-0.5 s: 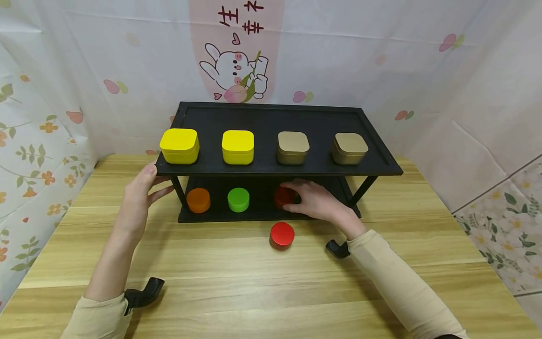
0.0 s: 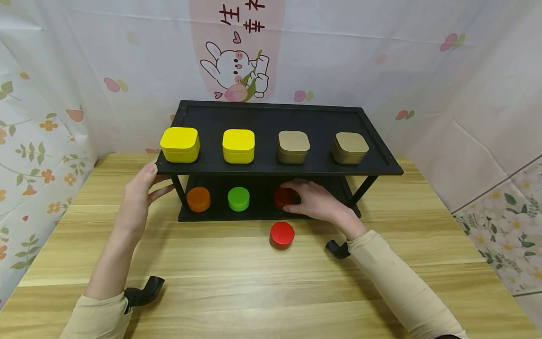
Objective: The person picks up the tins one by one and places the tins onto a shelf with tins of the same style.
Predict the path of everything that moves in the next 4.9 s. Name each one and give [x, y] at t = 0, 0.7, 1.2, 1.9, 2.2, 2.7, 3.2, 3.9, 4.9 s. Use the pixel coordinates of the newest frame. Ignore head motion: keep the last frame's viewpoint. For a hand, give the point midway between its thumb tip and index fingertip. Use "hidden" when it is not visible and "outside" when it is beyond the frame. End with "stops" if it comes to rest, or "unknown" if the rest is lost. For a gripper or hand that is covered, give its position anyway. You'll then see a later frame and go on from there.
round red tin: [282, 234] [282, 234] [282, 234] [282, 234] [282, 234] [282, 234] [282, 235] [282, 236] [295, 226]
right hand: [286, 199] [287, 197] [292, 198] [293, 210] [291, 215] [284, 230] [279, 238] [280, 238] [294, 228]

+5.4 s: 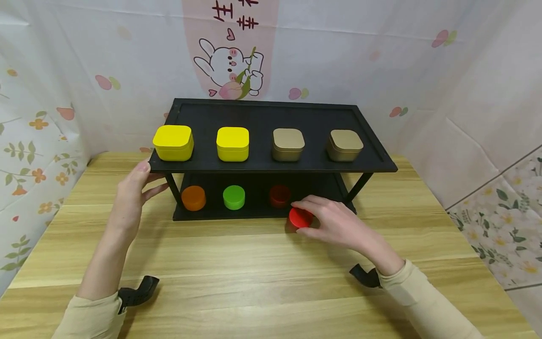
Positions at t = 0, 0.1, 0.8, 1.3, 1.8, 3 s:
round red tin: [301, 218] [303, 217] [315, 213] [321, 205] [325, 200] [328, 195]
right hand: [298, 221] [300, 220] [314, 214] [320, 205] [324, 199] [327, 194]

